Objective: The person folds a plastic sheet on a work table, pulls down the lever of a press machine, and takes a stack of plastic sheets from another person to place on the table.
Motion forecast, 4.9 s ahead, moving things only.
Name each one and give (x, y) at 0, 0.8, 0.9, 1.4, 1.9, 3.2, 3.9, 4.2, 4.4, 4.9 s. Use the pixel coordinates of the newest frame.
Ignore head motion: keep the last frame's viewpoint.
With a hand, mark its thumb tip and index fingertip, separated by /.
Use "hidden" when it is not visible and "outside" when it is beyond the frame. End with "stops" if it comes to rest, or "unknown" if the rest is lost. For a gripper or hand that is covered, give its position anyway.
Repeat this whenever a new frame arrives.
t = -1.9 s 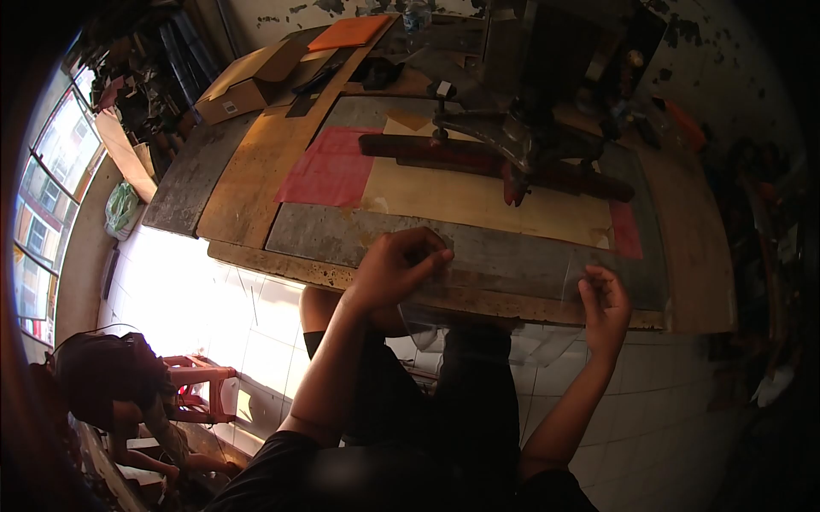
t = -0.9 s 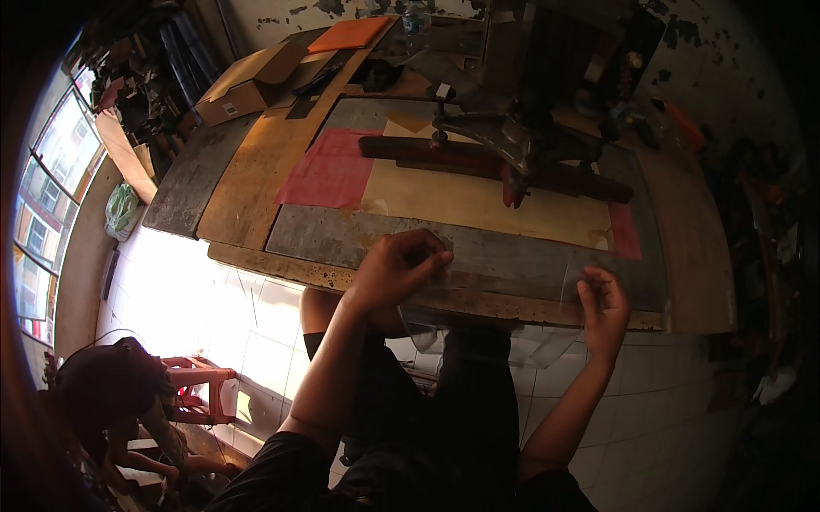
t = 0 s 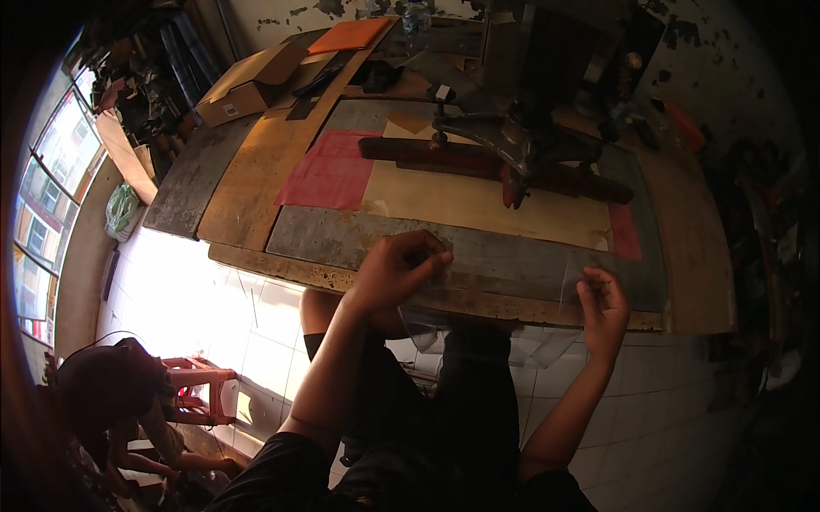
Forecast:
left hand: (448, 259)/(440, 260) (449, 259)/(442, 260) (448, 259)/(441, 260) (448, 259)/(441, 260) (448, 259)/(441, 260) (451, 267)/(443, 221) (449, 272)/(442, 226) (448, 269)/(441, 224) (447, 268)/(441, 223) (465, 302)/(441, 213)
right hand: (582, 283)/(586, 271) (581, 282)/(585, 272) (581, 282)/(585, 272) (581, 282)/(585, 272) (580, 283)/(585, 273) (616, 272)/(617, 264) (613, 272)/(615, 264) stops

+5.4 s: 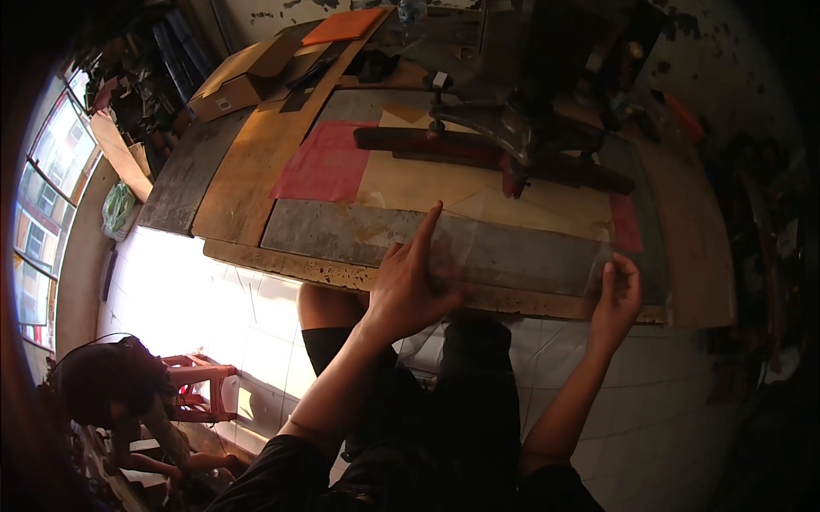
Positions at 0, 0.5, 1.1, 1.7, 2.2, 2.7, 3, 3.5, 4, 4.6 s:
clear plastic sheet: (507, 285) (509, 285) (511, 286) (511, 287) (507, 283) (506, 282) (502, 275) (477, 257) (336, 349) (272, 403)
left hand: (466, 288)/(431, 200) (462, 294)/(433, 202) (463, 295)/(447, 208) (456, 289)/(445, 214) (447, 277)/(427, 213) (442, 273)/(432, 225) (425, 260)/(429, 244) (350, 257)/(344, 196) (144, 383)/(126, 263) (156, 432)/(124, 346)
right hand: (611, 262)/(613, 257) (611, 263)/(613, 257) (610, 262)/(613, 257) (609, 262)/(612, 257) (609, 264)/(613, 257) (608, 265)/(611, 258) (602, 270)/(615, 249) (614, 286)/(632, 233) (645, 334)/(669, 230) (539, 384)/(588, 270)

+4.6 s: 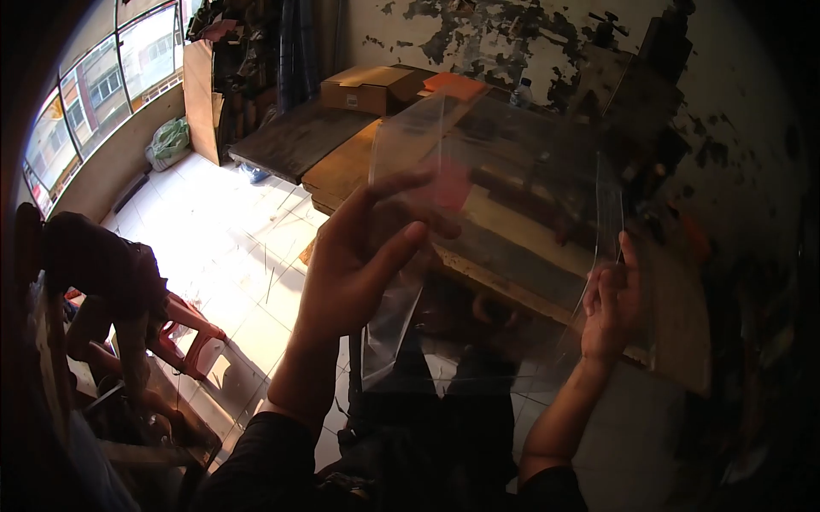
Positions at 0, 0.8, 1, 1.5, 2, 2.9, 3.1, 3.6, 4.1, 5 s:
clear plastic sheet: (493, 243) (360, 280) (348, 283) (330, 288) hidden hidden hidden hidden hidden hidden
left hand: (413, 221)/(404, 167) (286, 408)/(280, 404) (298, 393)/(296, 392) (326, 303)/(322, 291) (348, 312)/(343, 311) (349, 182)/(327, 172) stops
right hand: (603, 272)/(618, 236) (532, 319)/(546, 303) (530, 317)/(542, 304) (529, 318)/(539, 305) (537, 319)/(544, 305) (653, 239)/(660, 235) (651, 228)/(661, 226) (656, 239)/(667, 238) (655, 236)/(666, 237) (659, 241)/(674, 233)

